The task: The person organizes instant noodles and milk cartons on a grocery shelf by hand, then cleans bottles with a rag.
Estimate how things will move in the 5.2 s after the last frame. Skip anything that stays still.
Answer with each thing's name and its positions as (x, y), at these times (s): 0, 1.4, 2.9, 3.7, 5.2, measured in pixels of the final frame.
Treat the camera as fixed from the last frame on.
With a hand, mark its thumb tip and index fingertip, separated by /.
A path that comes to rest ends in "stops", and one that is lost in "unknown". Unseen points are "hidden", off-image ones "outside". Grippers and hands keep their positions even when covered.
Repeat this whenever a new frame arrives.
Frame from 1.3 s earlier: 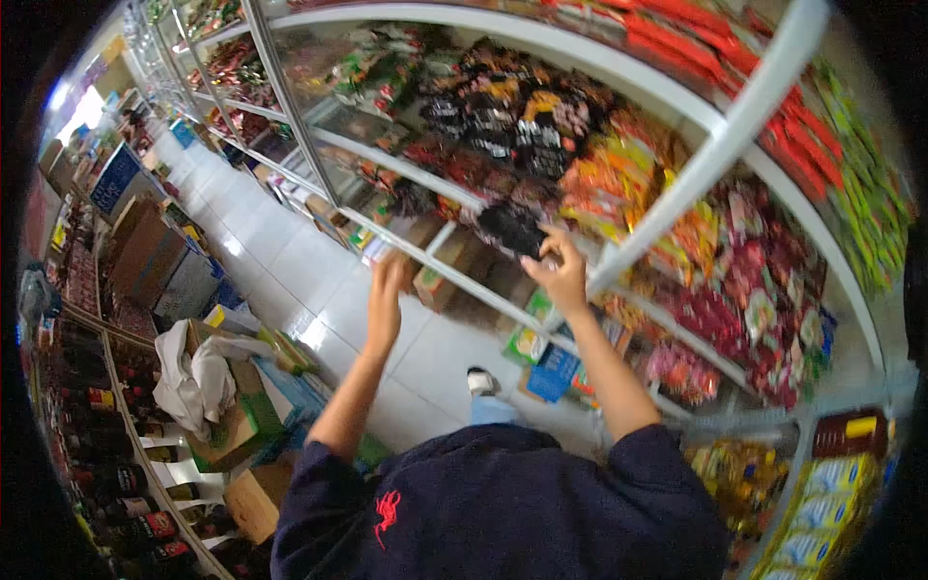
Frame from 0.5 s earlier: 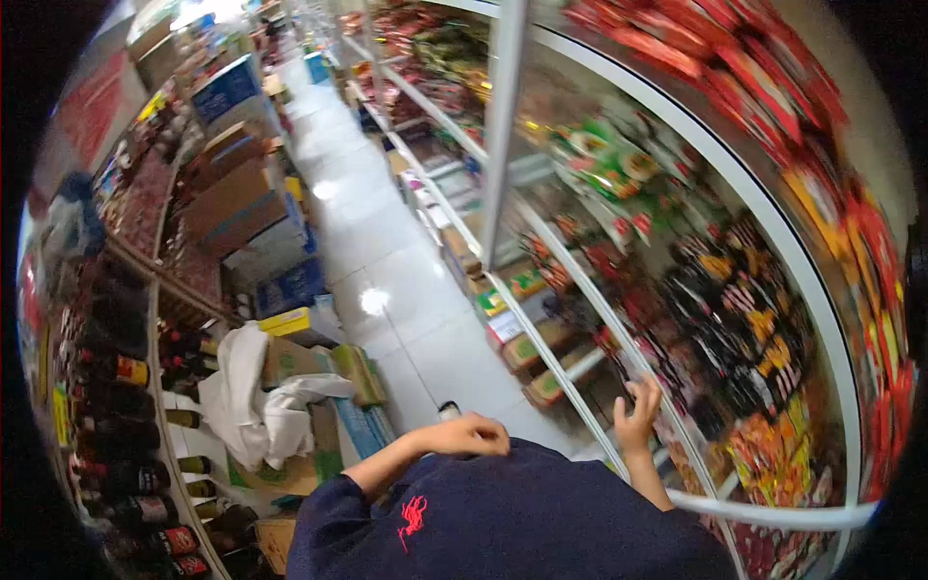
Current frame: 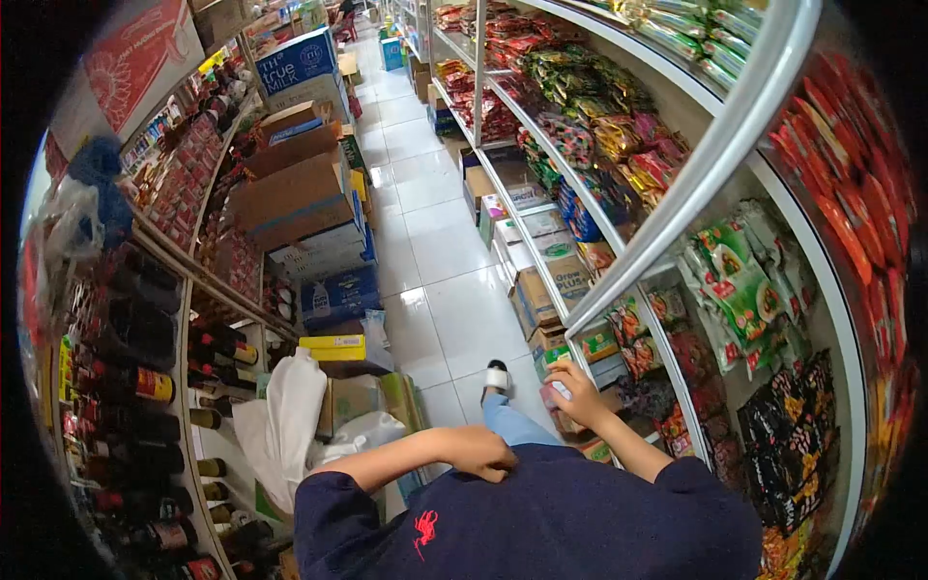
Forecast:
multicolored patterned rag: (555, 391) (566, 137) (577, 158) (592, 167) (568, 139)
left hand: (503, 478)/(496, 466) (495, 107)/(496, 112) (536, 119)/(544, 109) unknown
right hand: (552, 393)/(550, 381) (551, 124)/(560, 127) (570, 158)/(584, 159) (590, 167)/(601, 165) (591, 166)/(604, 166)

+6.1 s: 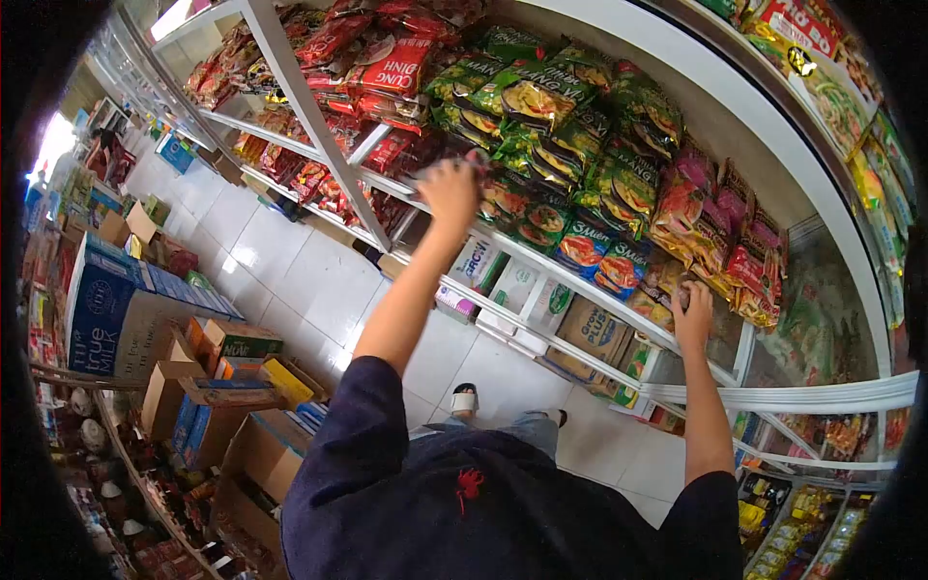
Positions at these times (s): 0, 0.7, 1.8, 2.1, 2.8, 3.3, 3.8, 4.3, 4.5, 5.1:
multicolored patterned rag: (461, 167) (535, 207) (668, 272) (699, 325) hidden (889, 296) (861, 234) (850, 149) (843, 152) outside
long pink cardboard banner strip with white back: (655, 10) (655, 10) (655, 10) (655, 10) (655, 10) (655, 10) outside outside outside outside
left hand: (462, 176)/(461, 168) (529, 214)/(529, 200) (674, 292)/(661, 291) (692, 306)/(696, 303) outside (801, 142)/(813, 106) (792, 129)/(801, 57) (833, 163)/(812, 60) (823, 140)/(850, 85) outside
right hand: (675, 296)/(687, 285) (676, 295)/(687, 284) (684, 290)/(687, 276) (682, 358)/(704, 324) unknown

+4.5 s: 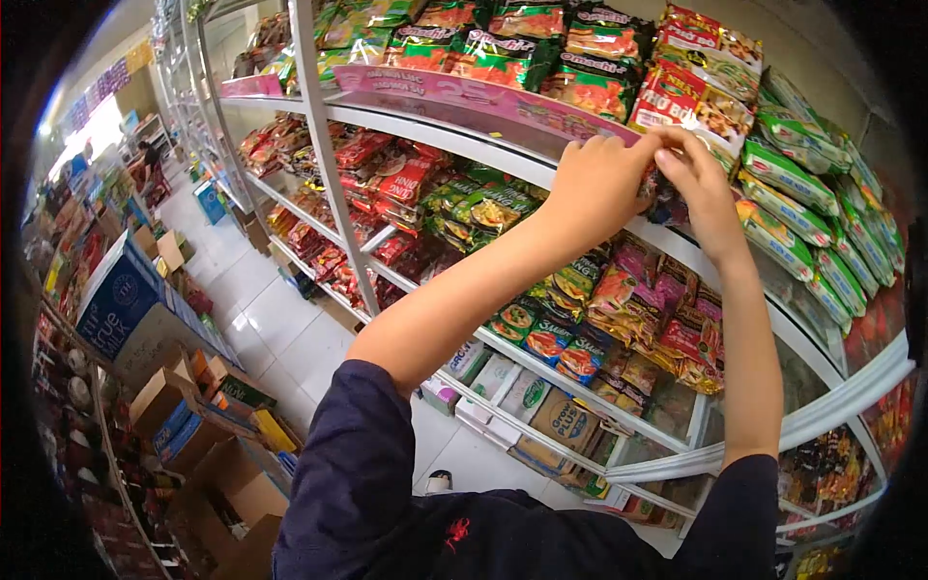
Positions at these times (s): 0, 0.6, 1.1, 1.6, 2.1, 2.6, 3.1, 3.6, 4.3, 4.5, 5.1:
multicolored patterned rag: (657, 191) (385, 86) (572, 166) (324, 422) (260, 433) (210, 295) (173, 286) (122, 268) (115, 287) (114, 281) (113, 310)
long pink cardboard banner strip with white back: (490, 104) (551, 113) (526, 115) (450, 134) hidden hidden hidden hidden hidden hidden hidden
left hand: (639, 191)/(652, 138) (372, 92)/(373, 69) (585, 210)/(589, 172) (319, 418)/(305, 405) (253, 433)/(252, 432) (198, 289)/(196, 295) (177, 284)/(163, 297) (125, 269)/(120, 272) (119, 282)/(111, 295) (121, 277)/(111, 286) (109, 303)/(115, 320)
right hand: (659, 158)/(646, 141) (637, 186)/(645, 161) (640, 182)/(643, 143) (497, 307)/(480, 279) (309, 426)/(292, 410) (214, 305)/(208, 300) (176, 284)/(164, 282) (131, 246)/(125, 245) (117, 253)/(115, 255) stops

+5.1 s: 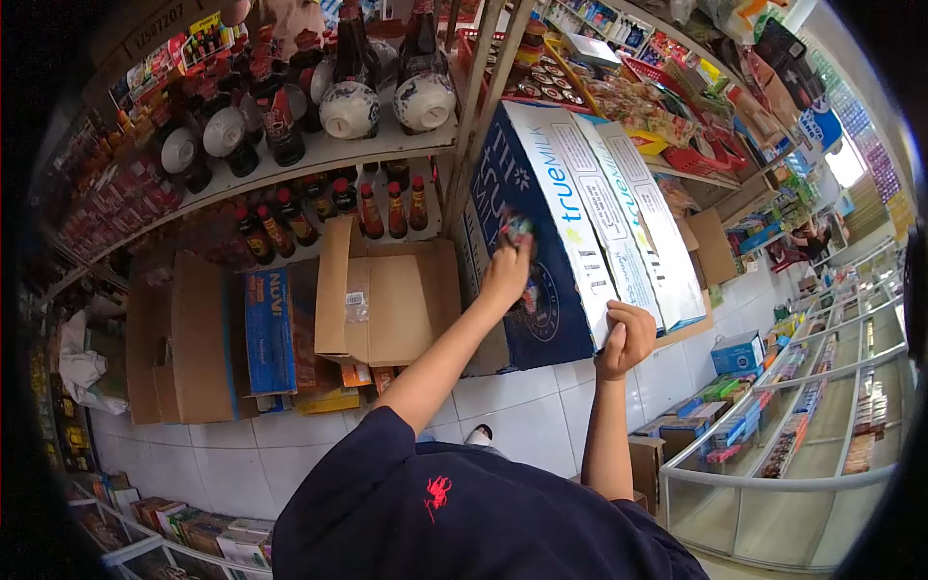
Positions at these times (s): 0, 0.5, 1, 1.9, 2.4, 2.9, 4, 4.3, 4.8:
multicolored patterned rag: (518, 244) (495, 193) (495, 118) (541, 406) (615, 403) (573, 372) (568, 373) (637, 351) (624, 356)
left hand: (530, 238)/(506, 238) (501, 188)/(488, 180) (504, 128)/(478, 117) (536, 415)/(531, 383) (600, 408)/(609, 384) (636, 320)/(634, 296) (625, 311)/(629, 278) (625, 313)/(632, 280) (627, 317)/(630, 291)
right hand: (616, 324)/(614, 314) (618, 323)/(614, 313) (616, 321)/(614, 312) (610, 361)/(621, 340) (598, 404)/(626, 380) (561, 377)/(566, 367) (568, 366)/(592, 350) (633, 343)/(668, 330) (620, 352)/(654, 337)

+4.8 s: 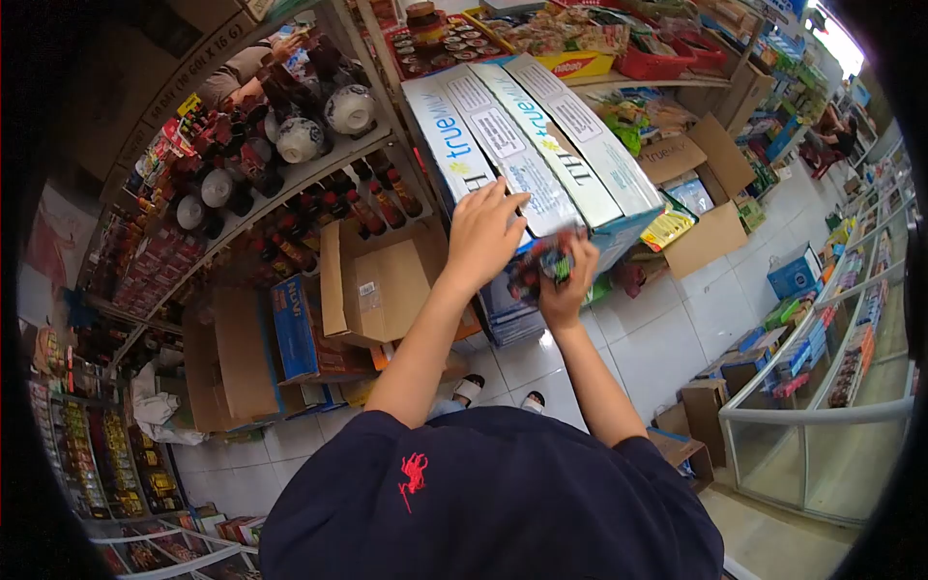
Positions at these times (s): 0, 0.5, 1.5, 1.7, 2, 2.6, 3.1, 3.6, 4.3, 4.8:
multicolored patterned rag: (545, 267) (540, 286) (525, 310) (538, 283) (536, 284) (530, 300) (508, 306) (593, 263) (639, 232) (671, 242)
right hand: (544, 264)/(571, 237) (538, 283)/(559, 257) (526, 300)/(544, 281) (533, 277)/(556, 256) (530, 281)/(553, 263) (529, 291)/(547, 274) (499, 307)/(512, 293) (592, 261)/(620, 240) (636, 230)/(657, 214) (672, 246)/(667, 217)

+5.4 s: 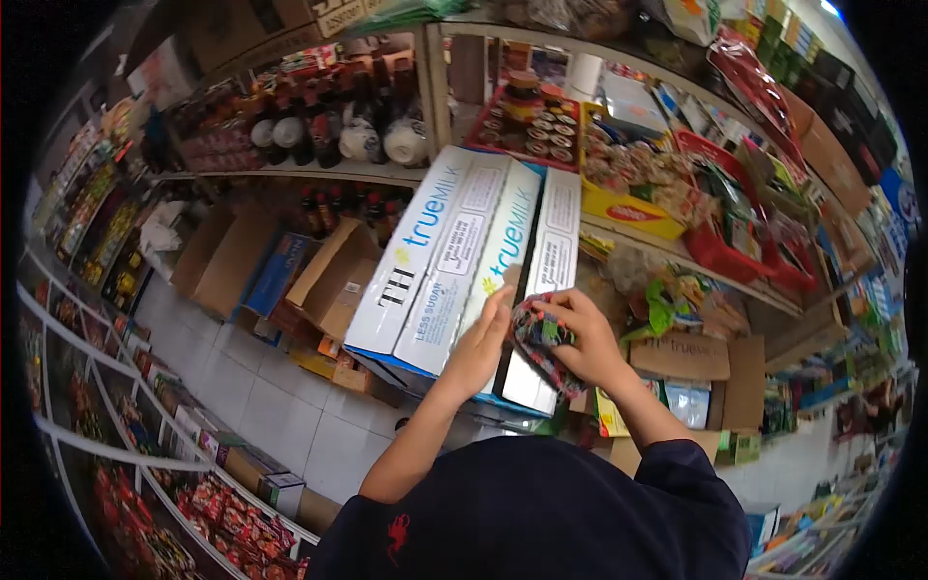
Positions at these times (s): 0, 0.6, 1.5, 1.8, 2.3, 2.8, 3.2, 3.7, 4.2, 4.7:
multicolored patterned rag: (545, 342) (552, 201) (547, 284) (547, 282) (517, 310) (375, 294) (492, 340) (495, 200) (486, 200) (449, 361)
left hand: (497, 306)/(506, 291) (520, 313)/(511, 296) (602, 498)/(607, 493) (626, 457)/(630, 459) (532, 354)/(495, 313) (379, 316)/(334, 261) (486, 340)/(513, 309) (500, 194)/(508, 167) (506, 194)/(504, 179) (447, 371)/(445, 344)
right hand: (560, 344)/(540, 306) (553, 194)/(562, 181) (554, 280)/(558, 259) (551, 278)/(557, 254) (540, 338)/(504, 286) (545, 313)/(519, 288) (536, 352)/(554, 281) (486, 393)/(532, 288) (475, 396)/(529, 289) (466, 395)/(507, 297)

